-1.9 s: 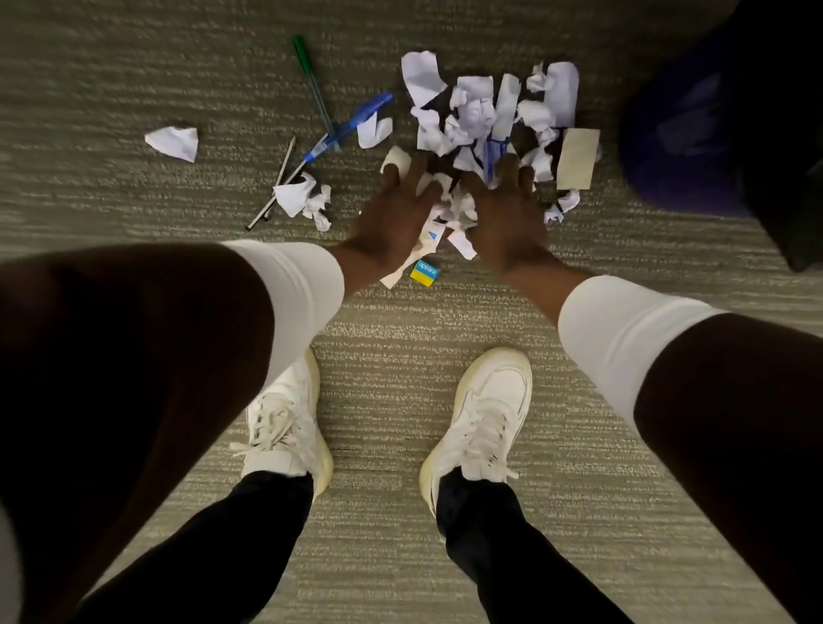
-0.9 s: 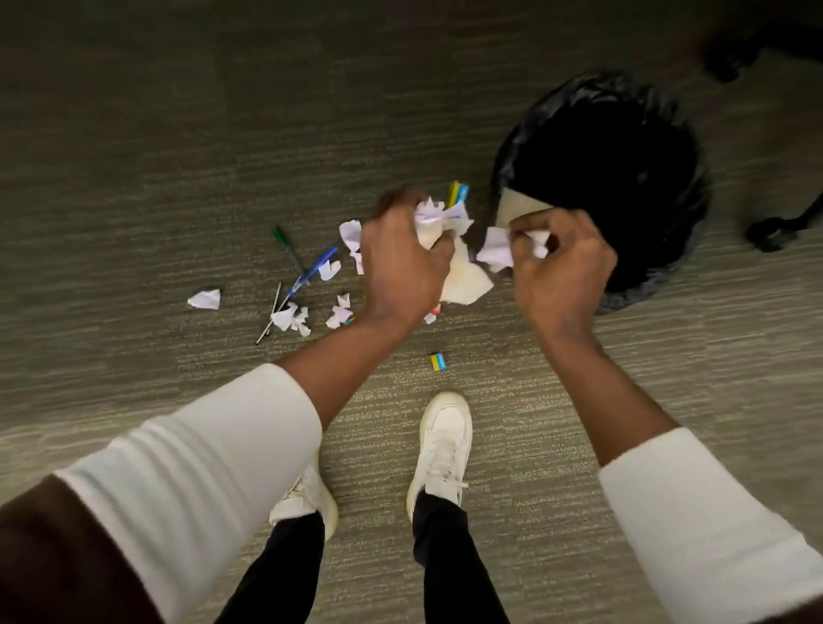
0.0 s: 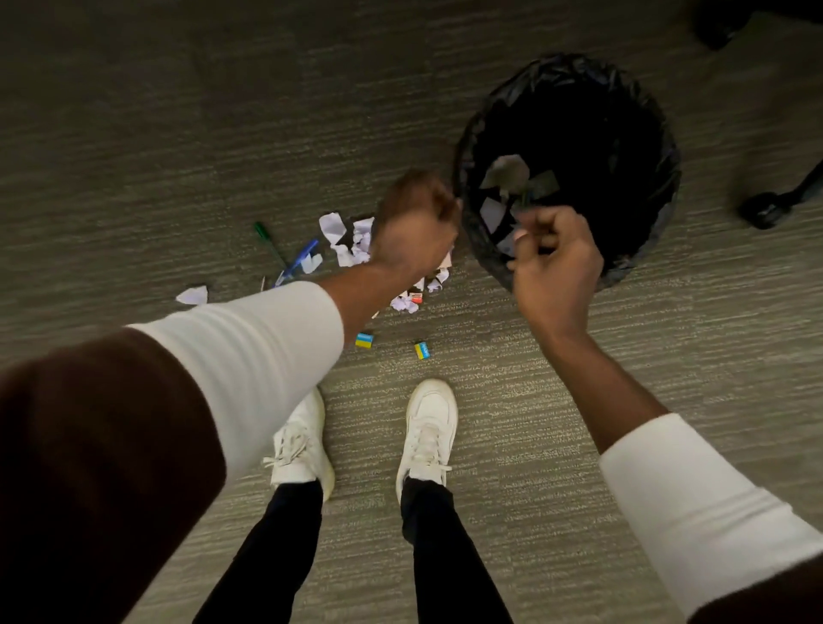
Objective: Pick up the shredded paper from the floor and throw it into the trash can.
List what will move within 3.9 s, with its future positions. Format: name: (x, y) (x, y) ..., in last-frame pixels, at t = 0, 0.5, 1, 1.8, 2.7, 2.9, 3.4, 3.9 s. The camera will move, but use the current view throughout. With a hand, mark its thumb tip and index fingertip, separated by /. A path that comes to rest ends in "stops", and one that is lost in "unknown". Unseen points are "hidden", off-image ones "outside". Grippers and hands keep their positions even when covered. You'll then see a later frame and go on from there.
blue and yellow wrapper: (422, 350) (422, 350) (408, 296) hidden hidden hidden hidden (331, 316)
handful of paper scraps with brown card: hidden (385, 279) (383, 279) (364, 300) (567, 186) (547, 189) (500, 194) hidden
left hand: (452, 203)/(448, 213) (356, 323)/(335, 282) (374, 324)/(372, 261) (349, 310)/(353, 294) (545, 202)/(528, 183) (565, 212)/(548, 171) (394, 243)/(395, 243) (335, 281)/(327, 250)
right hand: (529, 234)/(530, 221) (401, 363)/(433, 321) (393, 301)/(424, 260) (391, 301)/(387, 295) (565, 207)/(566, 202) (586, 208)/(583, 186) (470, 233)/(458, 221) (380, 287)/(400, 232)

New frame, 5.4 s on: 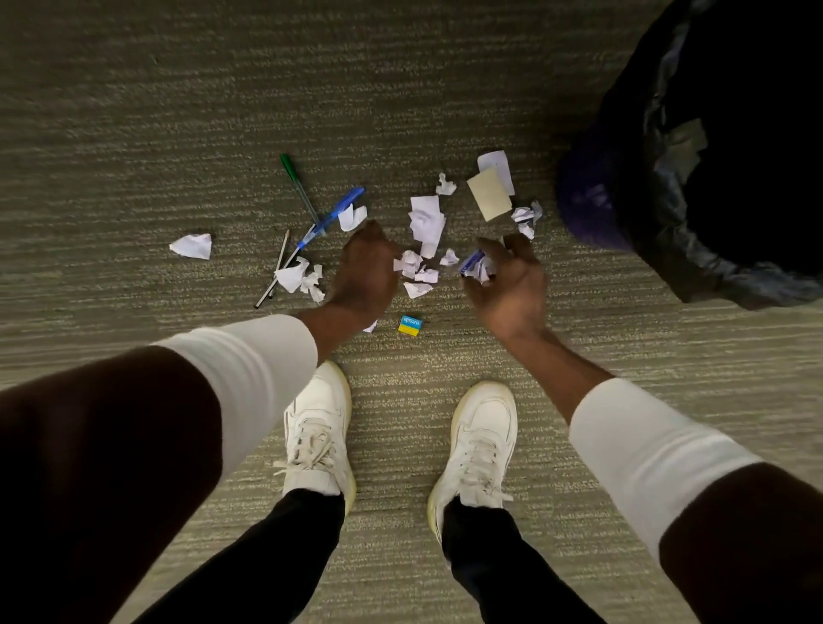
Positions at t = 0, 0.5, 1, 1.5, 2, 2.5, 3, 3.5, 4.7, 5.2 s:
handful of paper scraps with blue wrapper: (473, 266) (619, 183) (668, 180) (668, 180) hidden hidden hidden hidden hidden hidden
tan paper piece with small scraps: (490, 194) (490, 194) (490, 194) (490, 194) (490, 194) (468, 200) (458, 245) (463, 243) (450, 247) (446, 256)
bunch of white paper scraps: (426, 225) (426, 225) (426, 225) (426, 225) (426, 225) (436, 228) (425, 254) (424, 255) (415, 252) (405, 278)
white rectangular paper slip: (496, 170) (496, 170) (496, 170) (496, 170) (496, 170) (495, 174) (465, 225) (487, 212) (461, 225) (452, 224)
left hand: (389, 267)/(392, 263) (682, 121)/(655, 128) (794, 173)/(808, 101) (441, 294)/(428, 252) (441, 287)/(423, 196) (431, 266)/(454, 222) (422, 274)/(433, 265) (411, 272)/(416, 279) (399, 264)/(403, 264) (385, 289)/(388, 288)
right hand: (470, 277)/(480, 237) (669, 201)/(720, 151) outside (506, 300)/(522, 247) (488, 237)/(525, 183) (465, 191)/(503, 169) (484, 253)/(484, 249) (480, 252)/(502, 214) (476, 251)/(478, 235) (464, 266)/(466, 254)

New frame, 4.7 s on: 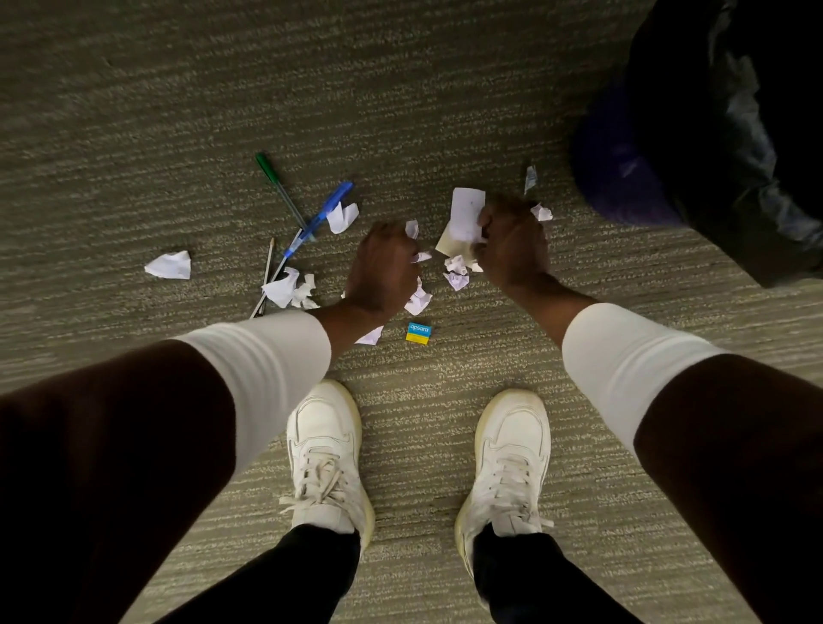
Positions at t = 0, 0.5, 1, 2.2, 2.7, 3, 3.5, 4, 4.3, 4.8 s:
tan paper piece with small scraps: (455, 242) (453, 252) (471, 278) hidden hidden hidden hidden hidden hidden hidden
bunch of white paper scraps: (415, 251) (406, 282) (407, 288) hidden hidden hidden hidden hidden hidden hidden
white rectangular paper slip: (467, 214) (456, 214) (456, 214) (456, 214) (456, 214) (456, 214) (453, 233) stops
small crumpled paper scraps: (541, 212) (541, 212) (541, 212) hidden hidden hidden (520, 236) (496, 292) (478, 312) (496, 314)
left hand: (399, 265)/(404, 266) (386, 296)/(389, 294) (395, 288)/(395, 282) outside (458, 305)/(426, 222) (452, 330)/(465, 209) (442, 291)/(445, 263) (395, 328)/(418, 302) (394, 341)/(418, 308) (396, 326)/(407, 316)
right hand: (487, 243)/(487, 223) (474, 260)/(475, 247) (495, 299)/(492, 290) outside (544, 259)/(536, 216) (527, 230)/(522, 164) (530, 255)/(519, 216) (513, 299)/(510, 247) (473, 322)/(474, 284) (505, 318)/(491, 319)

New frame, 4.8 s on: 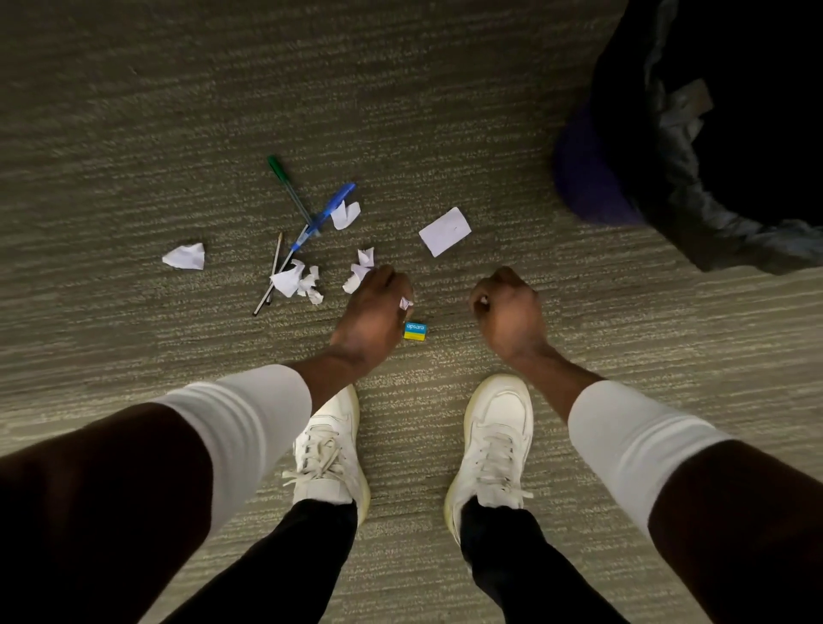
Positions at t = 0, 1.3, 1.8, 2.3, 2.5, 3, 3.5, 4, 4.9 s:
white rectangular paper slip: (445, 232) (445, 232) (445, 232) (445, 232) (444, 239) (439, 250) (443, 296) (490, 241) hidden
small bunch of torn paper: (360, 269) (360, 269) (360, 269) (360, 269) (366, 285) (384, 269) (410, 246) (451, 210) hidden
left hand: (394, 311)/(403, 302) (800, 175)/(771, 87) (398, 330)/(348, 289) (363, 329)/(386, 267) (356, 323)/(380, 281) (354, 315)/(367, 300) (349, 328)/(362, 322) (448, 213)/(459, 211) outside
right hand: (492, 305)/(479, 307) outside (483, 277)/(476, 259) (457, 267)/(426, 229) (459, 262)/(437, 236) (456, 259)/(437, 222) (448, 305)/(448, 286) (499, 250)/(511, 241) outside

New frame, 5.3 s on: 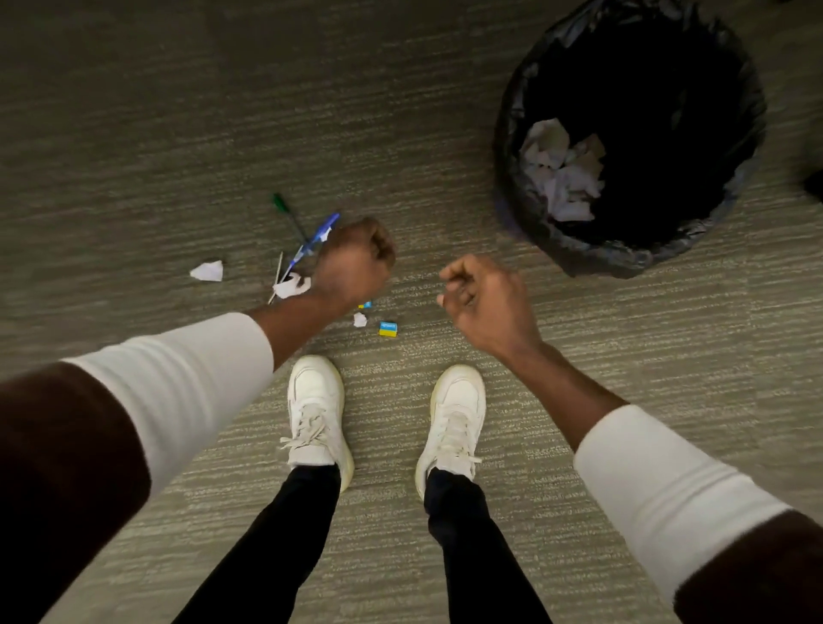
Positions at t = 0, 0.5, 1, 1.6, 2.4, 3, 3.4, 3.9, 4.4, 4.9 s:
blue and yellow wrapper: (388, 329) (388, 329) (385, 330) (395, 339) (572, 191) hidden hidden hidden hidden hidden
left hand: (382, 255)/(382, 257) (350, 329)/(366, 284) (347, 324)/(366, 308) (347, 331)/(354, 328) (544, 171)/(541, 155) (558, 157)/(566, 158) (549, 162)/(555, 142) (341, 259)/(344, 256) (234, 302)/(220, 294) (239, 293)/(216, 265)
right hand: (445, 296)/(448, 279) (389, 349)/(388, 318) (383, 342)/(384, 312) (393, 342)/(392, 331) (564, 193)/(583, 185) (618, 180)/(620, 163) (594, 189)/(589, 184) (409, 235)/(401, 225) (291, 301)/(334, 253) (278, 288)/(322, 239)

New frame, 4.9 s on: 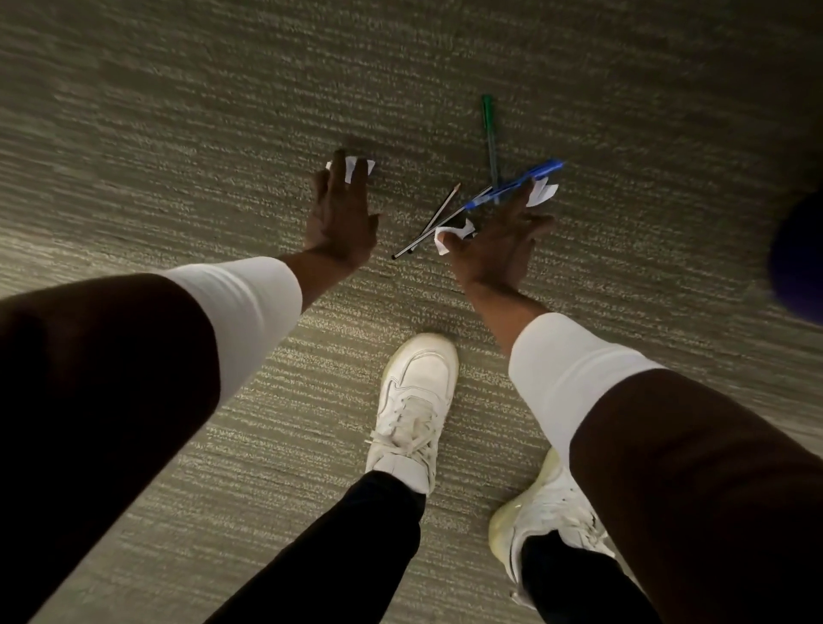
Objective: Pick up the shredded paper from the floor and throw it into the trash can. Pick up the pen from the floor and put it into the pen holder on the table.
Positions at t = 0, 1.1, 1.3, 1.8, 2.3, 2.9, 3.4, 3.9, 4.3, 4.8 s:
green-capped pen: (491, 148) (491, 148) (491, 148) (491, 148) (491, 148) (491, 148) (491, 148) (491, 148) (491, 148) (508, 185)
blue pen: (514, 184) (514, 184) (514, 184) (514, 184) (514, 184) (514, 184) (514, 184) (514, 184) (488, 194) (524, 239)
pair of thin silver pens: (431, 225) (431, 225) (431, 225) (431, 225) (431, 225) (431, 225) (431, 225) (431, 225) (448, 219) (435, 219)
crumpled white paper piece: (351, 167) (404, 214) (463, 220) outside outside hidden hidden hidden hidden hidden
clump of crumpled white paper: (454, 237) (549, 251) (595, 286) outside outside hidden hidden hidden hidden hidden
left hand: (383, 217)/(369, 165) (380, 219)/(388, 203) (440, 224)/(447, 210) outside outside outside (540, 252)/(527, 255) (465, 245)/(428, 215) (436, 239)/(431, 219) (411, 244)/(411, 240)
right hand: (439, 233)/(529, 190) (554, 258)/(547, 251) (602, 288)/(591, 285) outside outside outside (734, 245)/(710, 240) (514, 217)/(526, 169) (495, 193)/(508, 157) (518, 220)/(520, 216)

